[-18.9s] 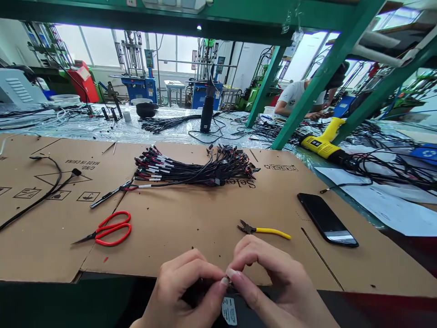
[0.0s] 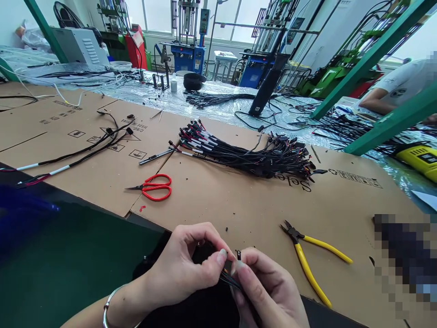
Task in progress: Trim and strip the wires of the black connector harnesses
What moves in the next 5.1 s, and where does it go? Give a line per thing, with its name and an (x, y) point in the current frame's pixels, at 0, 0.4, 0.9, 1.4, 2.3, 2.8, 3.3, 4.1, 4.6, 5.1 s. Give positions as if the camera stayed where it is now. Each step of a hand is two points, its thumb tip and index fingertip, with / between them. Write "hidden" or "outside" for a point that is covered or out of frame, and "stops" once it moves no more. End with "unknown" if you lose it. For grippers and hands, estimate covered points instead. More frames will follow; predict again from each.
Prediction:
black connector wire harness: (231, 276) (230, 268) (231, 266) (233, 271) (232, 271) (231, 280) (226, 272) (226, 270) (223, 262) (229, 261)
left hand: (227, 253)/(226, 263) (233, 251)/(237, 257) (227, 260)/(233, 264) (230, 245)/(224, 249) (229, 225)/(238, 261) (236, 270)/(241, 275) (234, 267)/(221, 258) (224, 259)/(226, 250) (224, 253)/(225, 249) (225, 230)/(217, 243)

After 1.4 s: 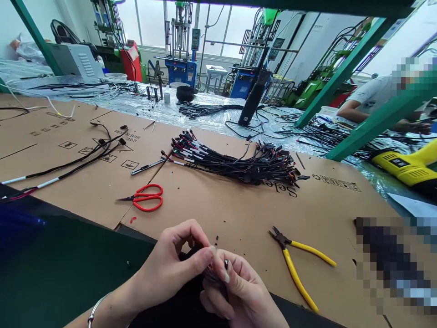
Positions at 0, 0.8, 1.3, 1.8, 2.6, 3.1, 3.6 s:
black connector wire harness: (216, 276) (215, 276) (213, 285) (210, 278) (210, 276) (207, 268) (214, 267)
left hand: (213, 250)/(209, 256) (210, 231)/(221, 266) (218, 275)/(223, 280) (217, 273)/(205, 264) (208, 265)/(211, 256) (207, 259)/(209, 255) (209, 237)/(203, 250)
right hand: (225, 262)/(220, 283) (225, 265)/(215, 270) unknown

